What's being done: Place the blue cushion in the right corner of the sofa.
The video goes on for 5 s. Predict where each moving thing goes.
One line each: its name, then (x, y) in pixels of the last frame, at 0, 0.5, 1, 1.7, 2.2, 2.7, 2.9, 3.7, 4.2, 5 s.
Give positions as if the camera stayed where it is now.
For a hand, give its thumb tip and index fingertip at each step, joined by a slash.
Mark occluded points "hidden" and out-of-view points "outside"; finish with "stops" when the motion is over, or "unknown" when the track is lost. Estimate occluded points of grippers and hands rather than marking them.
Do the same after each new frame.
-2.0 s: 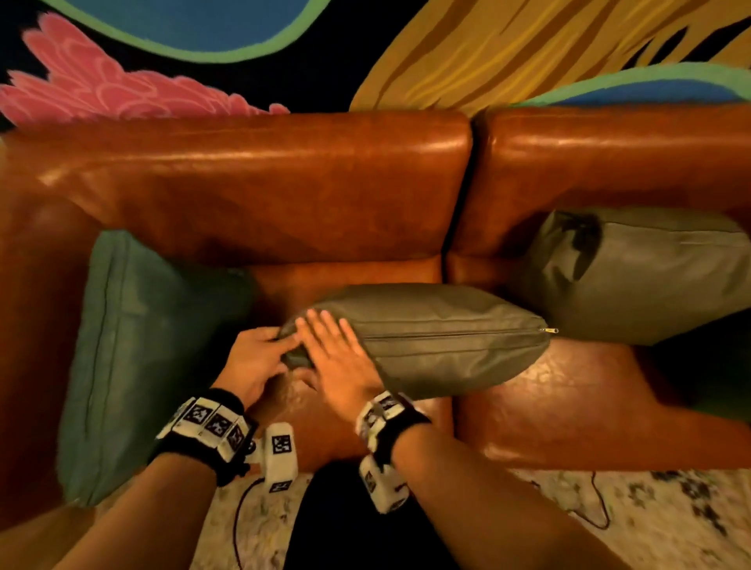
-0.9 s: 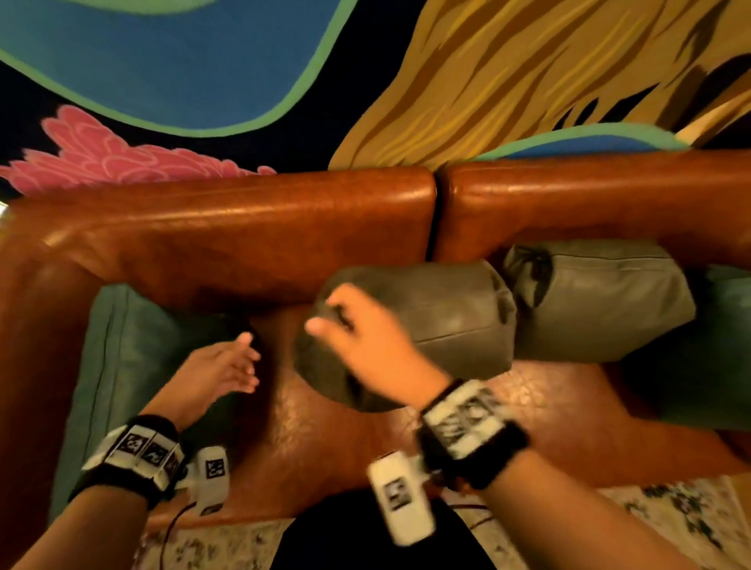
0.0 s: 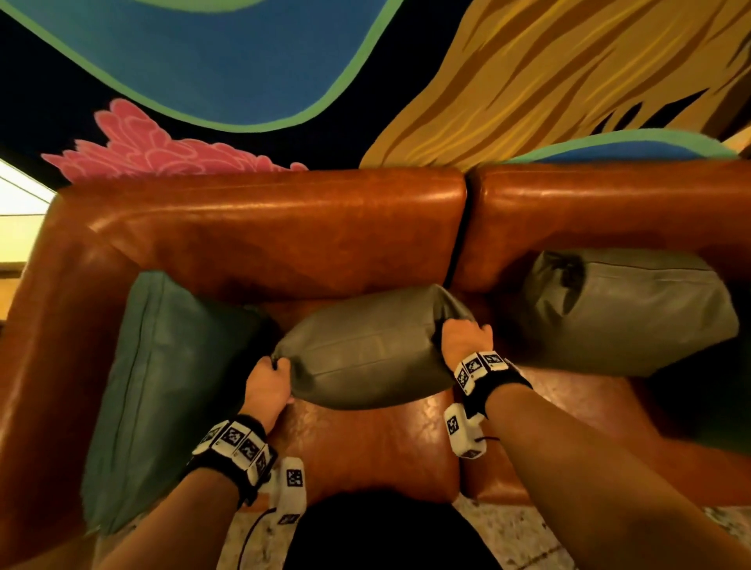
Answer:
gray cushion: (366, 348) (365, 348) (361, 344) (376, 368) (362, 387) (364, 334) (377, 328) (386, 341) (382, 325) (406, 355)
left hand: (282, 358)/(284, 365) (268, 358)/(266, 362) (263, 343)/(263, 359) (295, 326)/(305, 336) (280, 372)/(283, 384) (260, 304)/(271, 310) (268, 308)/(278, 314) (289, 327)/(288, 343) (268, 291)/(268, 309) (306, 324)/(291, 334)
right hand: (452, 333)/(445, 336) (469, 335)/(467, 341) (448, 333)/(461, 322) (518, 291)/(518, 290) (443, 357)/(456, 339) (477, 299)/(481, 321) (497, 307)/(506, 332) (382, 338)/(385, 308) (505, 290)/(507, 300) (516, 360)/(520, 365)

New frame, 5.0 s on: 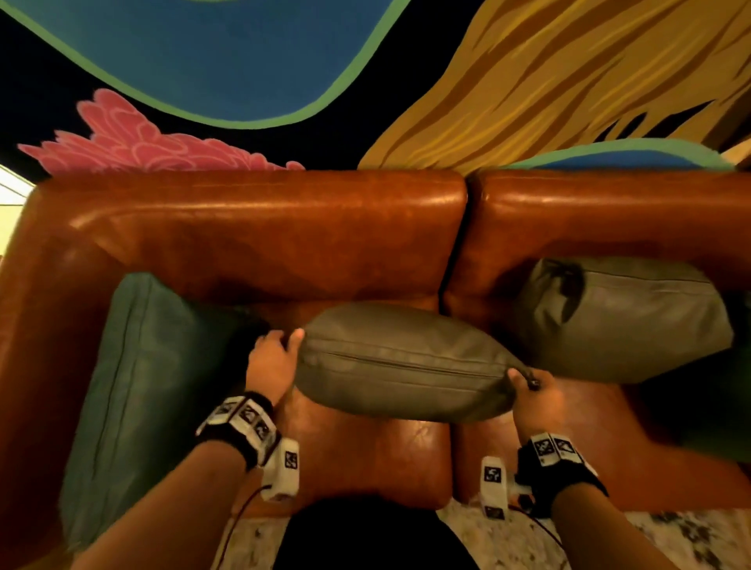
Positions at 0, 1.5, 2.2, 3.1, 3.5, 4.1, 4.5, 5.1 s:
gray cushion: (402, 363) (363, 354) (364, 341) (431, 390) (390, 381) (376, 379) (385, 398) (341, 339)
left hand: (300, 330)/(283, 339) (250, 312)/(247, 320) (260, 385)/(261, 385) (381, 383)/(375, 369) (337, 369)/(339, 359) (338, 367)/(344, 365) (387, 495)/(386, 474) (228, 315)/(243, 320)
right hand: (514, 369)/(518, 374) (485, 335)/(480, 357) (357, 284)/(376, 297) (481, 416)/(470, 410) (440, 412)/(443, 390) (412, 408)/(409, 388) (402, 279)/(420, 273) (462, 309)/(449, 311)

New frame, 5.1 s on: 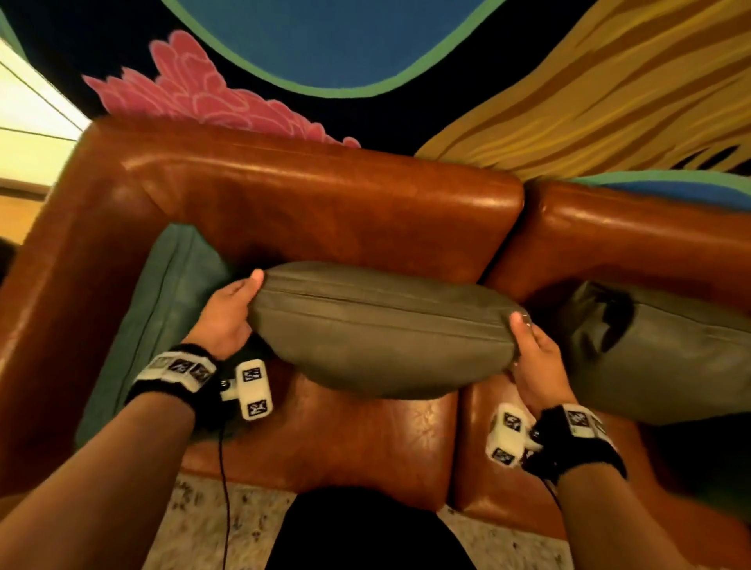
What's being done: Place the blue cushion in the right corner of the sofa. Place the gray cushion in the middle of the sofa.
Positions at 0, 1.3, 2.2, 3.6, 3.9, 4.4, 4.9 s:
gray cushion: (385, 328) (344, 291) (344, 297) (512, 316) hidden hidden hidden
blue-green cushion: (710, 458) (710, 458) (710, 458) (710, 458) (706, 421) (713, 464) (702, 501)
left hand: (267, 283)/(280, 291) (326, 301)/(340, 294) (243, 258)/(238, 265) outside outside outside outside
right hand: (506, 320)/(490, 319) (350, 323)/(356, 286) (466, 281)/(460, 295) outside outside outside outside

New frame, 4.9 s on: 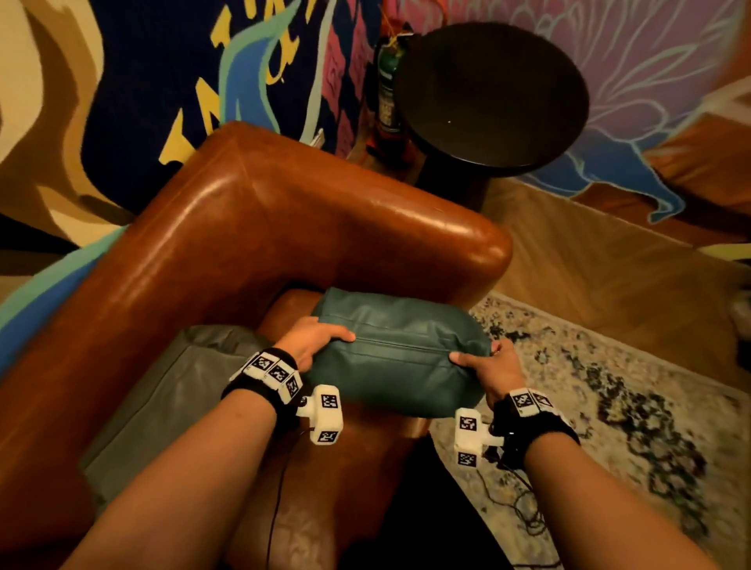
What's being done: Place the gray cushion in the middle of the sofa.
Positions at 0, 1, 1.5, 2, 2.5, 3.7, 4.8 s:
blue-green cushion: (399, 354) (395, 356) (395, 353) (394, 337) (388, 356) (372, 363) (407, 368)
left hand: (357, 344)/(349, 336) (318, 320)/(302, 322) (303, 319)/(295, 340) (294, 276)/(302, 300) (288, 304)/(286, 317) (307, 339)/(302, 349) (326, 328)/(320, 345)
right hand: (449, 355)/(482, 351) (500, 345)/(516, 333) (414, 342)/(422, 312) (523, 313)/(509, 330) (517, 314)/(509, 333) (444, 374)/(440, 377) (400, 356)/(407, 328)

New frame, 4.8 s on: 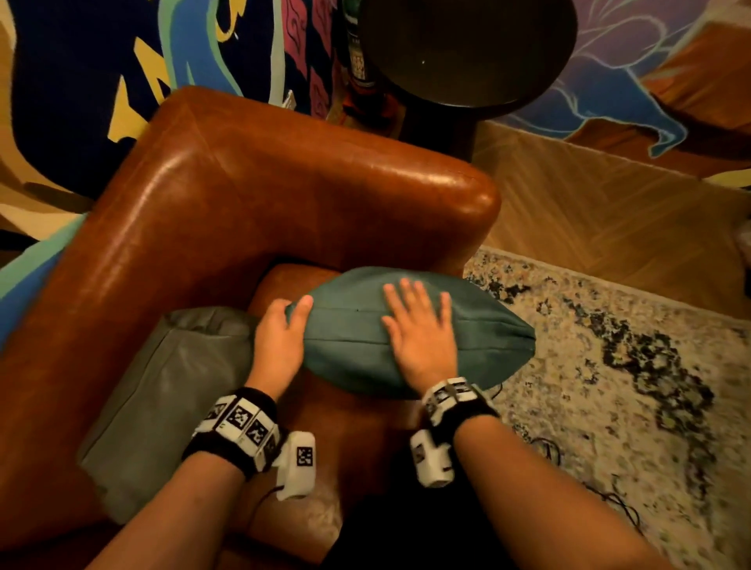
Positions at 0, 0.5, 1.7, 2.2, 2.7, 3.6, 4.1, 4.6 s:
blue-green cushion: (405, 333) (387, 321) (423, 308) (409, 298) (379, 310) (331, 308) (332, 279) (319, 282)
left hand: (306, 298)/(302, 316) (278, 263)/(281, 295) (337, 250)/(314, 255) (329, 237)/(327, 251) (345, 291)/(330, 277) (291, 334)/(274, 320) (327, 318)/(301, 328) (295, 320)/(289, 316)
right hand: (388, 320)/(394, 289) (512, 285)/(495, 304) (522, 326)/(521, 328) (497, 321)/(524, 317) (483, 305)/(481, 327) (250, 266)/(263, 271) (375, 238)/(367, 238) (361, 261)/(345, 258)

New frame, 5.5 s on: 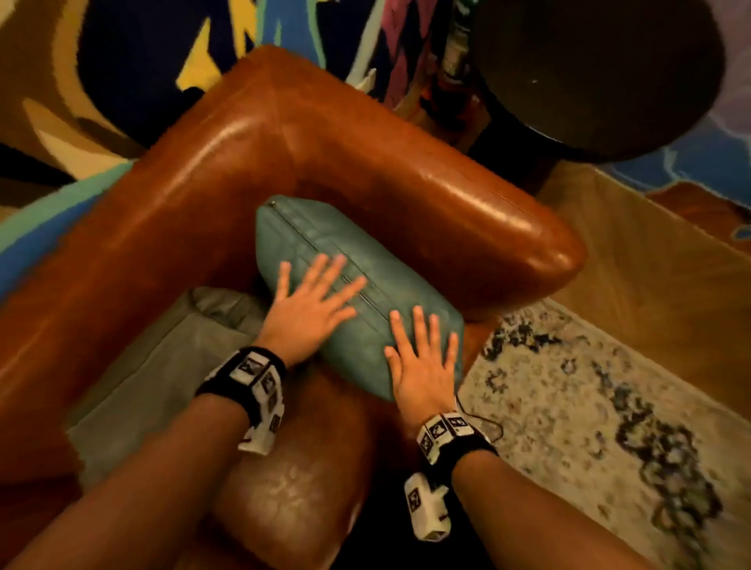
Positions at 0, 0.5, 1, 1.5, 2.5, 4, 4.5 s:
blue-green cushion: (358, 296) (357, 282) (344, 287) (343, 289) (359, 278) stops
gray cushion: (158, 376) (158, 376) (158, 376) (158, 376) (136, 511) outside outside
left hand: (351, 314)/(359, 279) (259, 202)/(262, 206) (253, 207)/(258, 209) (167, 247)/(178, 246) (147, 520)/(152, 512) outside outside
right hand: (389, 350)/(400, 315) (474, 336)/(468, 338) (434, 341)/(440, 334) (416, 309)/(423, 280) (215, 432)/(212, 399) (275, 433)/(273, 424) (227, 389)/(251, 408)

